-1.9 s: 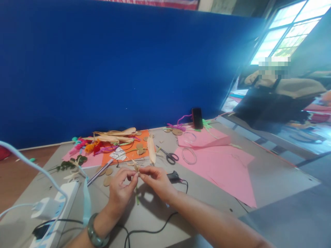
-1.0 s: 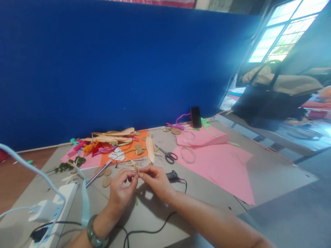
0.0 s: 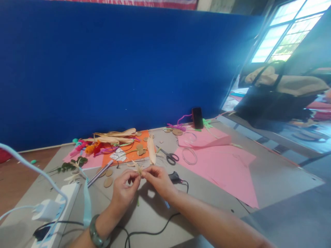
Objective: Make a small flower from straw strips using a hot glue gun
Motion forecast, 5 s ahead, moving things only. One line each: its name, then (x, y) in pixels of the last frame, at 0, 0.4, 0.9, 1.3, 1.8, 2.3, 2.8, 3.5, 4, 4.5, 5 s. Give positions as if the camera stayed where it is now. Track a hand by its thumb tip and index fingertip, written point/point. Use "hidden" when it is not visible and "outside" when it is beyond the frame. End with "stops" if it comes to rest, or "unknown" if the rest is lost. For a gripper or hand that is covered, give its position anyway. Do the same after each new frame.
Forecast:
small straw flower: (139, 170) (140, 170) (141, 170) (142, 170) (142, 170) (135, 166) (120, 159) (119, 158) (130, 163) (133, 165) (126, 162)
left hand: (139, 176)/(140, 180) (139, 177)/(139, 181) (141, 177)/(142, 179) (139, 177)/(141, 177) (143, 177)/(141, 182) (135, 171)/(134, 172) (121, 161)/(121, 162) (120, 161)/(121, 162) (129, 165)/(129, 171) (131, 167)/(131, 170) (127, 163)/(127, 166)
right hand: (141, 173)/(142, 176) (141, 173)/(143, 176) (143, 170)/(144, 176) (145, 169)/(145, 175) (145, 171)/(145, 176) (146, 166)/(145, 168) (144, 165)/(142, 167) (131, 162)/(133, 164) (138, 171)/(138, 167) (137, 170)/(138, 165) (174, 160)/(174, 159)

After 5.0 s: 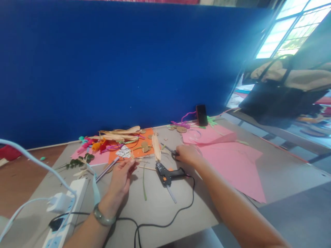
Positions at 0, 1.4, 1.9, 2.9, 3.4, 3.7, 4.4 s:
small straw flower: (133, 158) (143, 163) (138, 176) (147, 171) (139, 163) stops
black-handled scissors: (173, 152) (156, 165) (159, 161) (157, 165) (155, 164) (155, 166) (154, 167)
left hand: (134, 159)/(134, 162) (143, 166)/(143, 168) (135, 179)/(134, 182) (147, 171)/(146, 173) (141, 163)/(138, 169) stops
right hand: (179, 156)/(179, 155) (148, 169)/(156, 165) (153, 167)/(161, 162) (149, 172)/(157, 165) (157, 175)/(163, 167) (159, 180)/(167, 170) (158, 180)/(167, 171)

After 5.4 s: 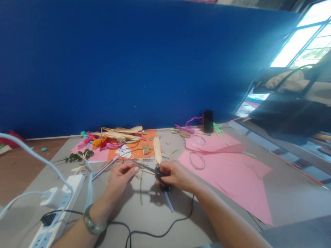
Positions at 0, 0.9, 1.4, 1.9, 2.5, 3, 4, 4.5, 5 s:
small straw flower: (138, 167) (144, 173) (149, 189) (137, 163) stops
black-handled scissors: (154, 171) (158, 172) (158, 172) (153, 176) (150, 176) (150, 176) (151, 175) (177, 157) hidden
left hand: (138, 168)/(136, 172) (143, 173)/(146, 175) (151, 189)/(149, 193) (138, 166)/(136, 167) (136, 166)/(134, 171) stops
right hand: (156, 180)/(165, 176) (152, 187)/(159, 174) (150, 185)/(159, 173) (148, 189)/(157, 177) (150, 193)/(159, 181) (148, 193)/(160, 180) (148, 187)/(160, 178) (181, 161)/(184, 160) unknown

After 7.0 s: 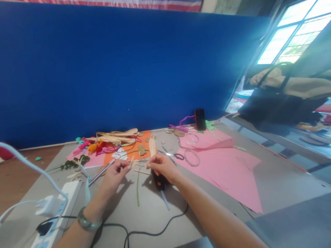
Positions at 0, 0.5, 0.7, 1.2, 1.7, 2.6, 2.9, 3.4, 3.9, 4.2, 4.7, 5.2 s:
small straw flower: (133, 163) (138, 166) (139, 166) (139, 167) (140, 166) (142, 169) (141, 168) stops
left hand: (130, 166)/(129, 168) (136, 169)/(135, 171) (136, 171)/(135, 173) (136, 171)/(134, 172) (136, 170)/(130, 169) (140, 174)/(139, 175) (139, 173)/(139, 175) (139, 171)/(139, 177) (138, 170)/(138, 174) stops

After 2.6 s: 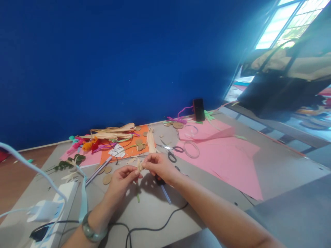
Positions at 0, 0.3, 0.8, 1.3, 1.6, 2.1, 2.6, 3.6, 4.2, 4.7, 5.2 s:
small straw flower: (140, 166) (139, 165) (139, 164) (137, 163) (138, 163) (139, 163) (138, 163) (123, 158) (125, 160) stops
black hot glue gun: (160, 180) (160, 180) (160, 180) (160, 180) (160, 180) (160, 180) (160, 180) (153, 152) (140, 160) stops
left hand: (138, 171)/(138, 172) (138, 169)/(138, 172) (137, 168)/(137, 173) (136, 167)/(136, 170) (136, 168)/(136, 172) (137, 168)/(136, 173) (136, 168)/(136, 171) (122, 157)/(125, 162) (124, 158)/(127, 164) stops
right hand: (142, 163)/(145, 166) (141, 162)/(144, 165) (141, 161)/(145, 165) (142, 159)/(146, 162) (143, 158)/(146, 161) (142, 159)/(145, 163) (140, 161)/(145, 164) (162, 163)/(154, 154) (140, 166)/(139, 166) (139, 166)/(135, 161) (140, 166)/(134, 160)

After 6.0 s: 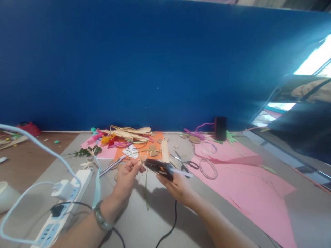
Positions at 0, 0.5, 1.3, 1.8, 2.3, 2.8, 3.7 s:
right hand: (158, 173)/(154, 171) (159, 173)/(154, 168) (159, 172)/(156, 173) (159, 173)/(155, 173) (159, 172)/(154, 167) (159, 172)/(154, 168) (159, 171)/(152, 161)

